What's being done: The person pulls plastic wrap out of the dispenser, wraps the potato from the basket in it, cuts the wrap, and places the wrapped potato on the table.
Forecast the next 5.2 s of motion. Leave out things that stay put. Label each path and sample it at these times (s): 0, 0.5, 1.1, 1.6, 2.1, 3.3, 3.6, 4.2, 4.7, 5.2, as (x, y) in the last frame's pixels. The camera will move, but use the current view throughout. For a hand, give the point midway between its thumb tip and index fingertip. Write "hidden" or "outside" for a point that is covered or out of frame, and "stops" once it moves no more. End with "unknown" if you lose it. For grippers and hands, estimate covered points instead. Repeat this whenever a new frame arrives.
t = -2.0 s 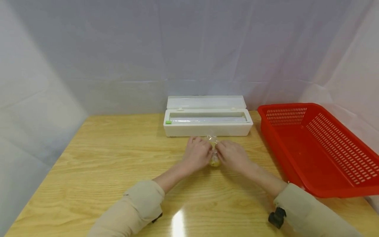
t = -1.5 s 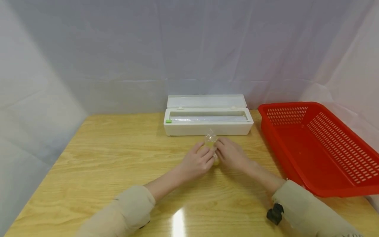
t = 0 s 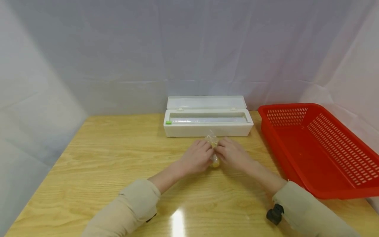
left hand: (207, 155) (208, 154) (205, 156) (206, 155) (204, 155) (207, 157) (204, 156) (205, 157) (198, 150) (203, 151)

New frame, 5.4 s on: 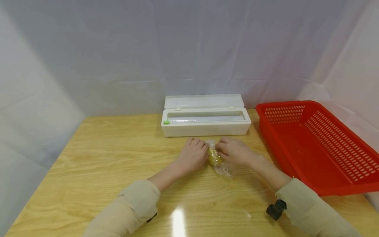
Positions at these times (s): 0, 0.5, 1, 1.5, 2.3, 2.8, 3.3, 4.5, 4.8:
left hand: (203, 149) (203, 149) (202, 150) (206, 157) (209, 163) (208, 157) (205, 156) (206, 153) (206, 152)
right hand: (211, 150) (213, 152) (214, 166) (211, 164) (209, 162) (209, 150) (209, 149) (212, 146) (211, 146)

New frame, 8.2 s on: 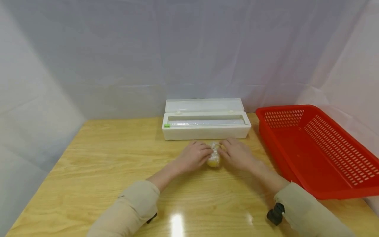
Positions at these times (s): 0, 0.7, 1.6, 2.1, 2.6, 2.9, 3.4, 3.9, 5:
left hand: (206, 153) (208, 153) (207, 152) (207, 153) (208, 153) (207, 153) (196, 146) (200, 152) (202, 152)
right hand: (213, 146) (211, 151) (210, 154) (211, 154) (211, 153) (211, 151) (212, 150) (212, 149) (209, 147)

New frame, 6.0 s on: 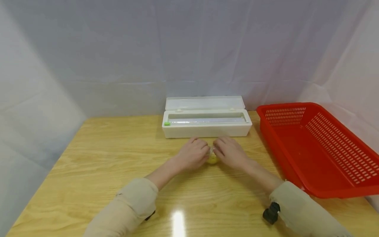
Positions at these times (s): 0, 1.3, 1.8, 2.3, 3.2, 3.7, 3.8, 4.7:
right hand: (208, 146) (212, 149) (213, 146) (215, 152) (211, 153) (210, 153) (211, 153) (207, 153)

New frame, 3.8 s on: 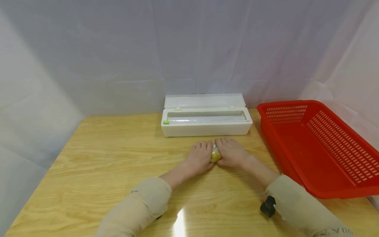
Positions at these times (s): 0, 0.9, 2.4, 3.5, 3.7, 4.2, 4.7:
yellow potato in plastic wrap: (215, 153) (212, 154) (216, 154) (211, 161) (211, 159) (209, 155) (208, 152)
left hand: (207, 151) (204, 152) (207, 152) (203, 159) (203, 156) (198, 153) (197, 152)
right hand: (211, 152) (206, 152) (212, 152) (208, 159) (208, 158) (204, 152) (205, 149)

